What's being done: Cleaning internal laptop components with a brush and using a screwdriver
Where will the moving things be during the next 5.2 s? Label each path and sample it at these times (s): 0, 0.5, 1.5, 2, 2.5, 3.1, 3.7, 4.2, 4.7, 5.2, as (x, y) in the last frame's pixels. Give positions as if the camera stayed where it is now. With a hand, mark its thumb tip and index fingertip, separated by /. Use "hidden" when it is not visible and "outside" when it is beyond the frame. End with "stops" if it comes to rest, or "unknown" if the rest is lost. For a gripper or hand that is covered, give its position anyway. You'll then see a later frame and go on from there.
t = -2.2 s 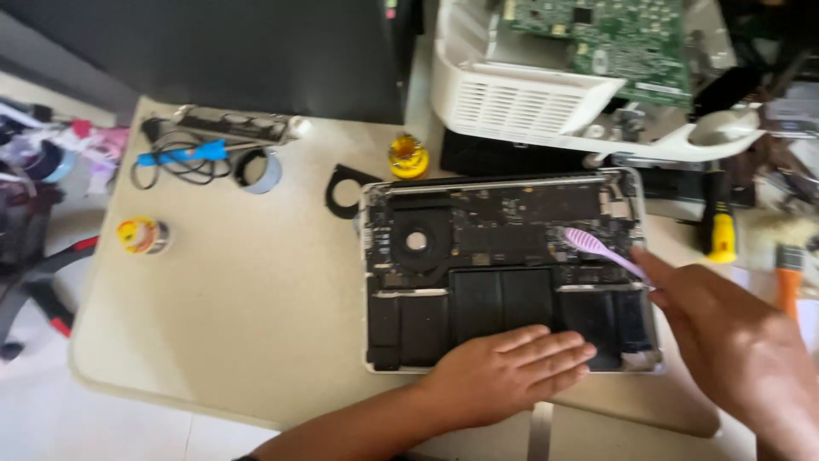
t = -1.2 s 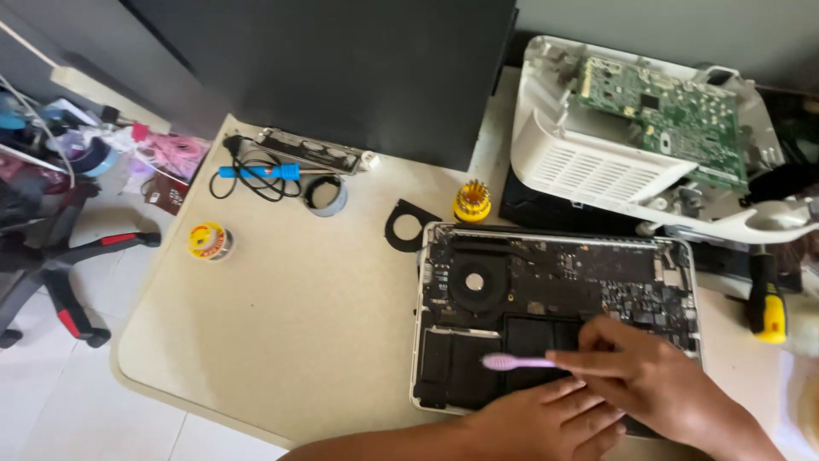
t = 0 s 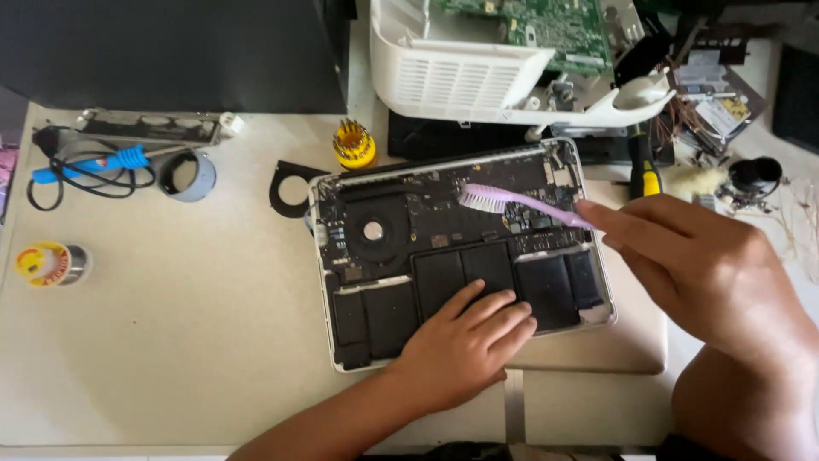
purple toothbrush: (563, 215) (571, 239) (431, 313) (428, 334) (442, 306) (577, 217) (565, 222) (444, 273) (481, 239) (443, 270)
left hand: (508, 362)/(530, 321) (514, 344)/(525, 327) (524, 357)/(525, 349) (511, 354)/(514, 350) (518, 363)/(520, 333) (515, 366)/(534, 346) (510, 364)/(539, 347) (512, 359)/(535, 336) (498, 358)/(538, 340) (511, 367)/(535, 338)
right hand: (616, 237)/(588, 209) (644, 266)/(604, 237) (445, 308)/(418, 290) (447, 317)/(419, 320) (467, 326)/(433, 287) (634, 237)/(603, 199) (615, 239)/(584, 212) (503, 291)/(459, 265) (516, 243)/(499, 229) (484, 274)/(469, 282)

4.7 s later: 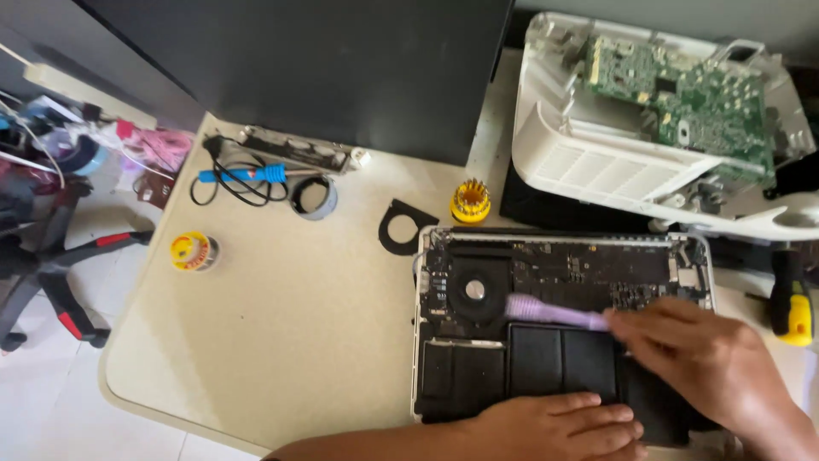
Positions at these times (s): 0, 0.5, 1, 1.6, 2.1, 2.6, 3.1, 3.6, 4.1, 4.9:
purple toothbrush: (589, 320) (547, 347) (557, 354) (553, 316) (560, 344) (554, 331) (550, 376) (550, 393) (551, 392) (632, 299)
left hand: (585, 451)/(638, 446) outside/(632, 442) (593, 459)/(624, 446) (599, 452)/(623, 444) outside/(623, 449) (598, 460)/(619, 446) outside/(625, 448) (596, 453)/(617, 443) (598, 450)/(617, 446) (608, 460)/(633, 454)
right hand: (629, 334)/(612, 316) (593, 363)/(577, 368) (597, 373)/(588, 377) (587, 340)/(610, 357) (618, 359)/(596, 361) (590, 350)/(566, 330) (602, 376)/(592, 402) (579, 401)/(556, 394) (572, 396)/(559, 393) (672, 339)/(651, 303)

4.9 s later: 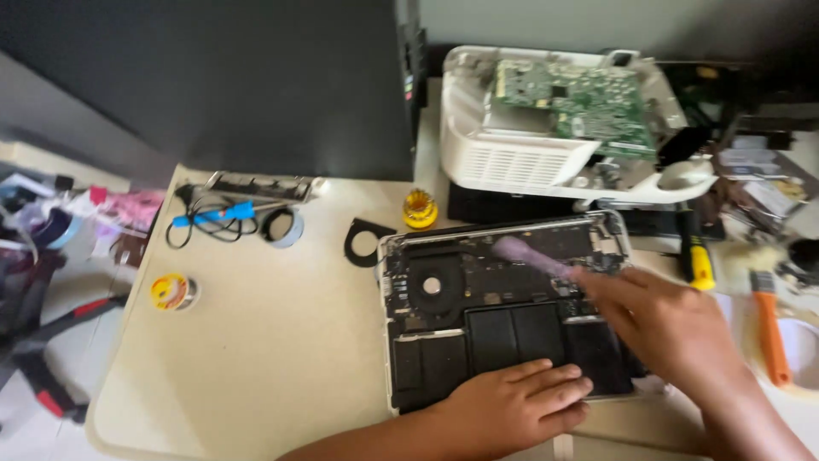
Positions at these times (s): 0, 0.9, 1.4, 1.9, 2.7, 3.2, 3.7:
purple toothbrush: (563, 270) (606, 324) (612, 291) (557, 288) (470, 284) (627, 275) (548, 338)
left hand: (565, 417)/(585, 407) (407, 258)/(409, 231) (375, 241)/(393, 226) (392, 244)/(400, 232) stops
right hand: (600, 299)/(578, 270) (643, 362)/(621, 340) (645, 332)/(642, 283) (614, 329)/(599, 300) (527, 336)/(502, 301) (669, 336)/(648, 296) (669, 354)/(618, 320)

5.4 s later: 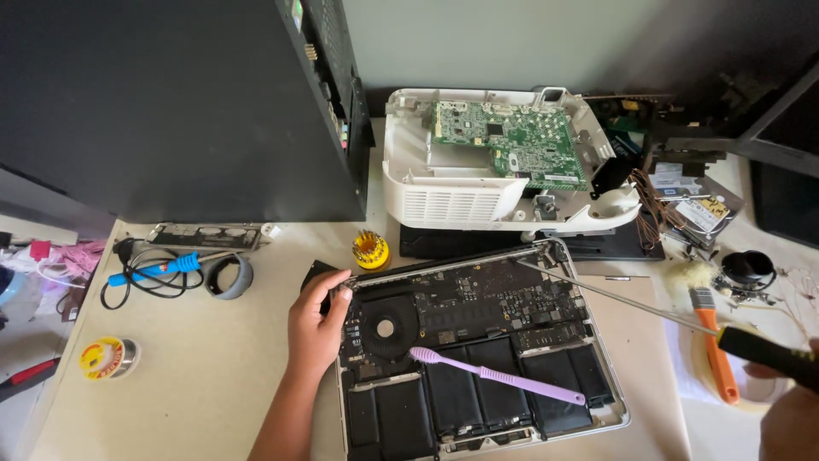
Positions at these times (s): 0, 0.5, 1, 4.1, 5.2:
purple toothbrush: (496, 375) (496, 375) (496, 375) (496, 375) (488, 328)
long screwdriver with black and yellow handle: (697, 328) hidden hidden hidden (658, 303)

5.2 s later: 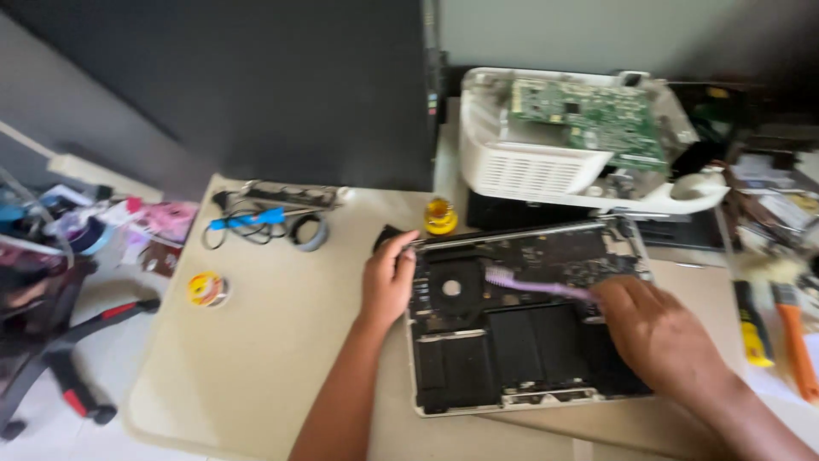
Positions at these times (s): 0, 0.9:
purple toothbrush: (563, 291) (643, 259)
right hand: (607, 311)/(591, 292) (683, 289)/(659, 256)

